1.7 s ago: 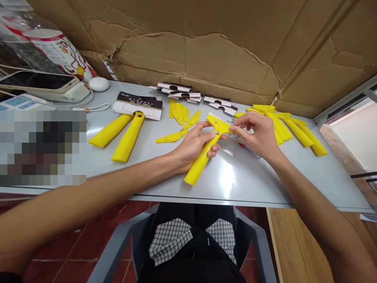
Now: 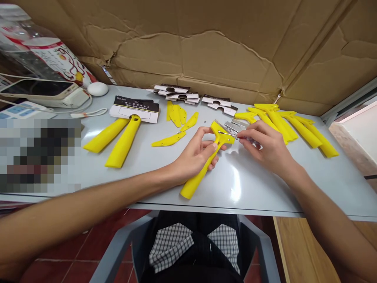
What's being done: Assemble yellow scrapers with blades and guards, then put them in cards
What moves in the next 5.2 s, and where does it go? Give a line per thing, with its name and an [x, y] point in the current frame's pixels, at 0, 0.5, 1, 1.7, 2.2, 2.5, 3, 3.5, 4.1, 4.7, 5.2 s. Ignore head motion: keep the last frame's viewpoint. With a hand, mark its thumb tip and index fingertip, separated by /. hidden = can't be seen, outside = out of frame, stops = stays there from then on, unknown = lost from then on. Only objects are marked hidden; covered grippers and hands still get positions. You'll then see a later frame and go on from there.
yellow scraper: [204, 163] [204, 161] [203, 161] [202, 159] [202, 156] stops
small clear screwdriver with red collar: [243, 138] [243, 138] [240, 131] [243, 130] [244, 130] [243, 127] stops
left hand: [220, 144]/[216, 136] [220, 143]/[216, 137] [216, 140]/[214, 134] [215, 138]/[210, 132] [217, 134]/[209, 127] [215, 134]/[208, 128] [217, 134]/[210, 129] stops
right hand: [243, 139]/[237, 139] [242, 138]/[236, 139] [227, 128]/[236, 139] [245, 120]/[245, 127] [240, 125]/[241, 129] [247, 121]/[245, 125] [243, 124]/[247, 121] [249, 121]/[245, 125] [243, 127]/[243, 123] [243, 130]/[242, 124] [243, 129]/[242, 126]

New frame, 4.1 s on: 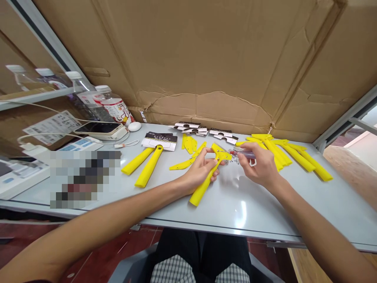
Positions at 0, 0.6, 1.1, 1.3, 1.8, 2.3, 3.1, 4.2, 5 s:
right hand: [240, 154]/[240, 151] [240, 156]/[238, 152] [240, 155]/[238, 153] [240, 158]/[238, 157] [240, 158]/[238, 160] [240, 159]/[237, 159] [246, 150]/[241, 149] [240, 158]/[236, 155] [236, 155]/[239, 156]

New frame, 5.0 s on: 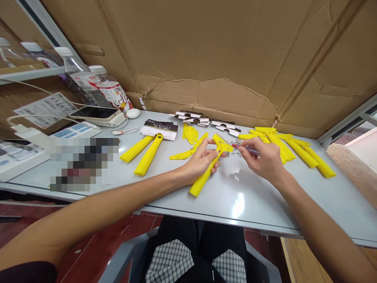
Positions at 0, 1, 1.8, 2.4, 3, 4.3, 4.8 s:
right hand: [240, 147]/[242, 148] [242, 148]/[245, 147] [242, 149]/[239, 147] [238, 150]/[233, 146] [240, 150]/[233, 147] [241, 149]/[241, 149] [243, 151]/[240, 150]

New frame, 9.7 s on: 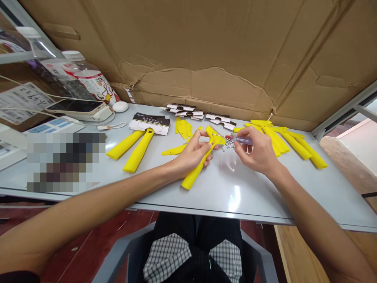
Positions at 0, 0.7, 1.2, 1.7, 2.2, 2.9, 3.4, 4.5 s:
right hand: [236, 143]/[238, 140] [239, 140]/[231, 144] [237, 142]/[234, 142] stops

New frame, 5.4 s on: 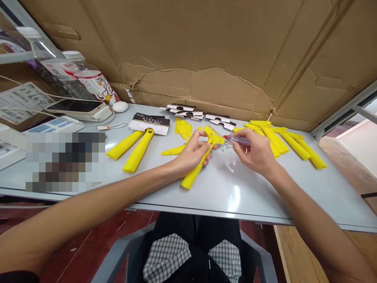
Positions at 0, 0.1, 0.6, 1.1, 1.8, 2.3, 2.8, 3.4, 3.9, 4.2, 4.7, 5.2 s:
yellow scraper: [200, 160] [200, 160] [200, 160] [200, 159] [197, 153] [201, 154] [204, 155] [217, 155] [223, 149] stops
small clear screwdriver with red collar: [235, 139] [234, 139] [235, 140] [231, 145] [232, 153] [232, 153] [233, 153] hidden hidden hidden hidden hidden
black and white card sleeve: [217, 117] [217, 117] [217, 117] [217, 117] [217, 117] [217, 117] [217, 117] [217, 117] [217, 117] [220, 117] [218, 116] [220, 110]
left hand: [212, 142]/[208, 138] [212, 143]/[208, 139] [213, 144]/[208, 140] [212, 142]/[209, 136] [205, 136]/[203, 131] [207, 136]/[204, 133] [209, 138]/[203, 131] [216, 138]/[208, 131] [214, 124]/[216, 122] [214, 116]/[212, 114] [216, 124]/[211, 116] [216, 113]/[210, 104]
right hand: [233, 142]/[234, 139] [233, 141]/[234, 139] [233, 140]/[235, 141] [230, 148]/[226, 144] [235, 155]/[234, 157] [233, 156]/[234, 156] [232, 156]/[234, 156] [214, 154]/[217, 148] [218, 150]/[223, 147] stops

